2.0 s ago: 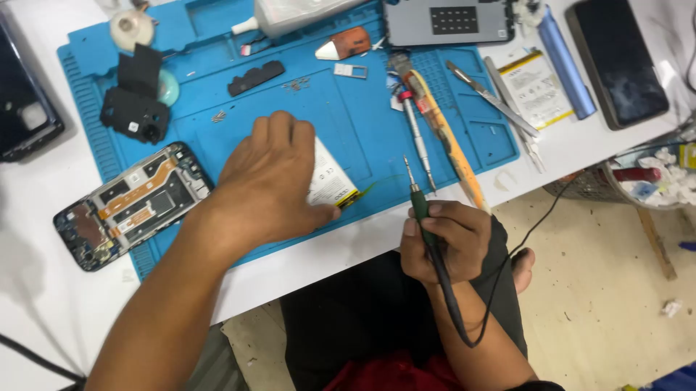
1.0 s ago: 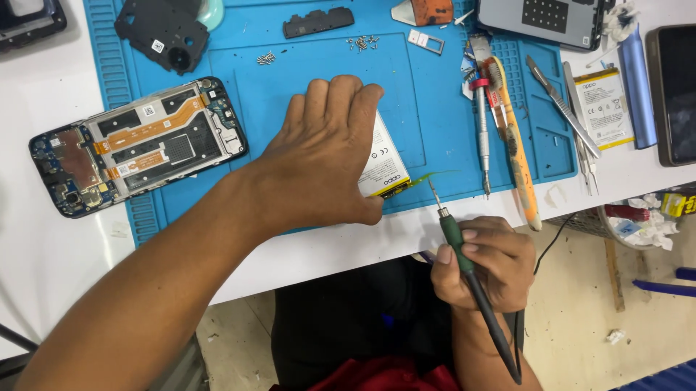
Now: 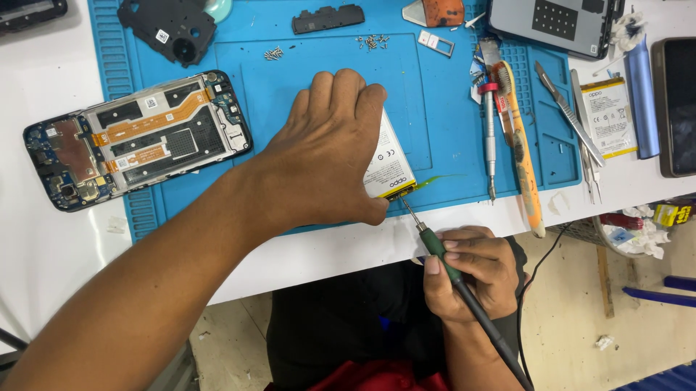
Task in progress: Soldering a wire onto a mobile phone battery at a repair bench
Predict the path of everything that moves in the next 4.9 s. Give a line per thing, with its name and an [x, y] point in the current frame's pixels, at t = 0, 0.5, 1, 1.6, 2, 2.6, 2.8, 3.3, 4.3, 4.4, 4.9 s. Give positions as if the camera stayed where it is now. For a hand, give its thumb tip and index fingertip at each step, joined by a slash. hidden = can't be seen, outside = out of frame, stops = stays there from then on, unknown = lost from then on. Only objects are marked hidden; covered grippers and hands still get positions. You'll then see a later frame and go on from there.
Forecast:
left hand: [380, 217]/[380, 108] [379, 217]/[380, 107] [379, 217]/[378, 110] [375, 216]/[378, 121] [376, 219]/[379, 115] [377, 209]/[379, 113] [378, 215]/[377, 119] [378, 215]/[378, 115] [376, 209]/[375, 121] [378, 208]/[375, 121] [384, 211]/[373, 127]

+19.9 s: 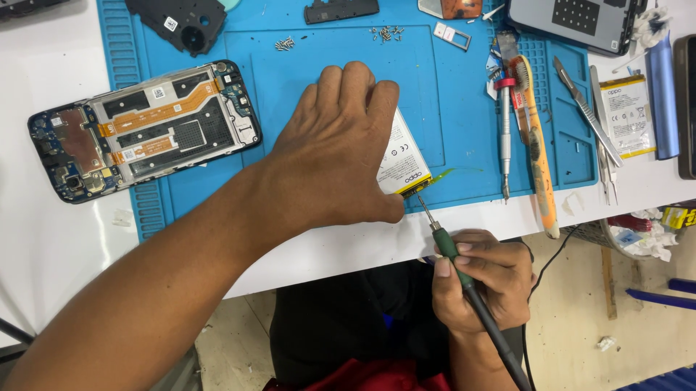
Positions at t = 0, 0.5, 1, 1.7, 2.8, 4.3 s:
green and black soldering iron: [464, 276] [460, 277] [460, 276] [460, 276] [462, 276] [494, 269]
right hand: [446, 260]/[463, 262] [440, 260]/[458, 261] [439, 260]/[458, 263] [440, 259]/[459, 262] [441, 261]/[459, 263] [461, 246]/[478, 247]

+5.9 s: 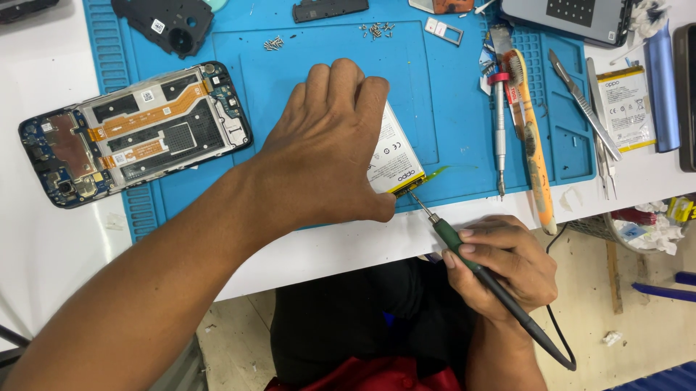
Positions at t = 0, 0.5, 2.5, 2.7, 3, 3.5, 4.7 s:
left hand: [385, 210]/[376, 119] [392, 216]/[383, 120] [397, 196]/[390, 107] [394, 207]/[389, 117] [385, 220]/[375, 126] [382, 212]/[370, 121] [385, 212]/[373, 119]

